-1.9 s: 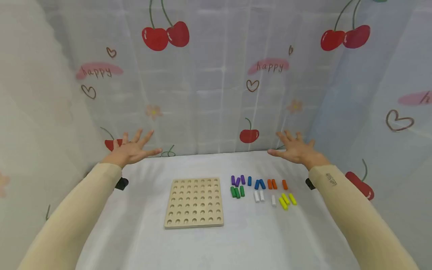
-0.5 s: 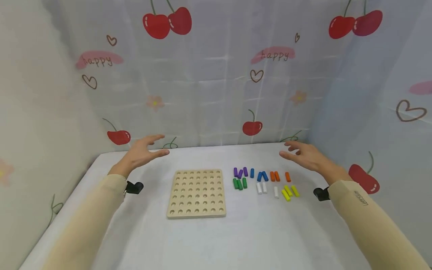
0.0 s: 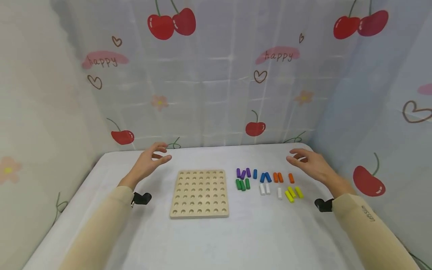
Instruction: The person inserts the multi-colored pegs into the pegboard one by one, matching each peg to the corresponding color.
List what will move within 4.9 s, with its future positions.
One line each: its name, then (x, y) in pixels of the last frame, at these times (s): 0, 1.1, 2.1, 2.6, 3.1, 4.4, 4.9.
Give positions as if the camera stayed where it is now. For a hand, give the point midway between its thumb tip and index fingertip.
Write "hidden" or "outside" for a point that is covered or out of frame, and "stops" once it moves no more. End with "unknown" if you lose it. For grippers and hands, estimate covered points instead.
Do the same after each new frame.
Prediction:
yellow peg: (299, 192) (299, 192) (299, 192) (299, 190) (300, 189) (268, 166) (247, 165)
left hand: (172, 151) (178, 162) (182, 173) stops
right hand: (290, 157) (295, 172) (299, 186) (299, 190) (300, 191) (269, 165) (248, 164)

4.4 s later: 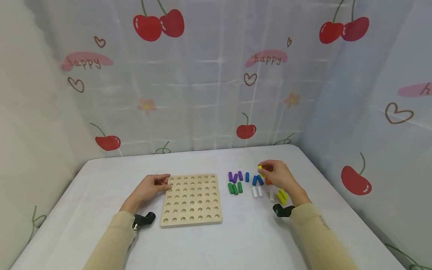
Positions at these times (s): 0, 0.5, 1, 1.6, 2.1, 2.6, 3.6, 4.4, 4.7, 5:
yellow peg: (261, 169) (240, 168) (226, 168) (206, 169) (200, 172) stops
right hand: (260, 168) (240, 167) (226, 166) (207, 167) (201, 169) (200, 172) (201, 171) (218, 170) (225, 171) (234, 172)

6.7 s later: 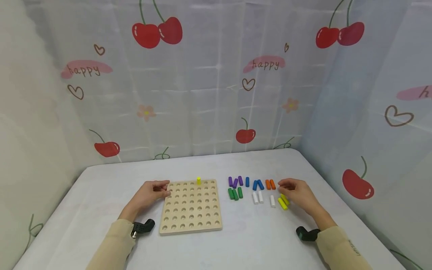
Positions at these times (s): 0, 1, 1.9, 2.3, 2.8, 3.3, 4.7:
yellow peg: (285, 200) (284, 197) (285, 192) (281, 187) (266, 182) (242, 177) (208, 177)
right hand: (280, 187) (286, 197) (286, 193) (281, 186) (266, 178) (243, 174) (209, 174)

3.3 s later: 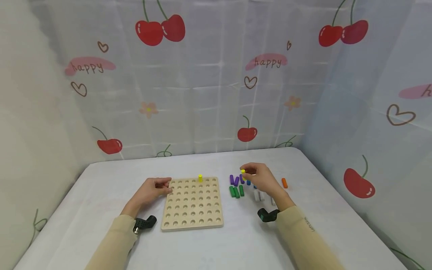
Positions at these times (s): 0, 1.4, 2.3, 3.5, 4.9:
yellow peg: (244, 175) (210, 175) (207, 177) stops
right hand: (244, 172) (211, 172) (208, 175) (219, 174) (260, 181)

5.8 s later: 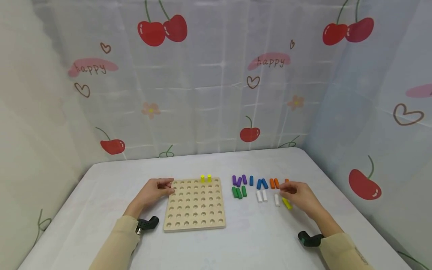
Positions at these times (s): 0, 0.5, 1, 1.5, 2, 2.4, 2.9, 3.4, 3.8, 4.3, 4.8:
yellow peg: (287, 203) (287, 203) (288, 203) (285, 200) (275, 193) (256, 183) (238, 178) (223, 176) (217, 176) stops
right hand: (281, 191) (284, 196) (286, 199) (284, 195) (275, 187) (256, 178) (237, 174) (223, 173) (217, 172) stops

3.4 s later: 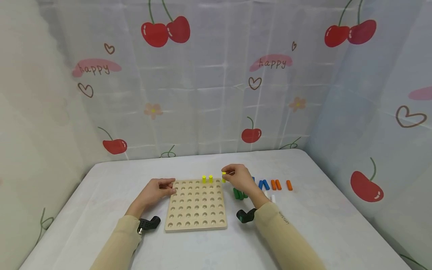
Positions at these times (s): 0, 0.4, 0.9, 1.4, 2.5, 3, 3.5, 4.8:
right hand: (224, 174) (218, 173) (219, 174) (219, 176) (248, 171) (270, 170) (286, 175) (290, 184)

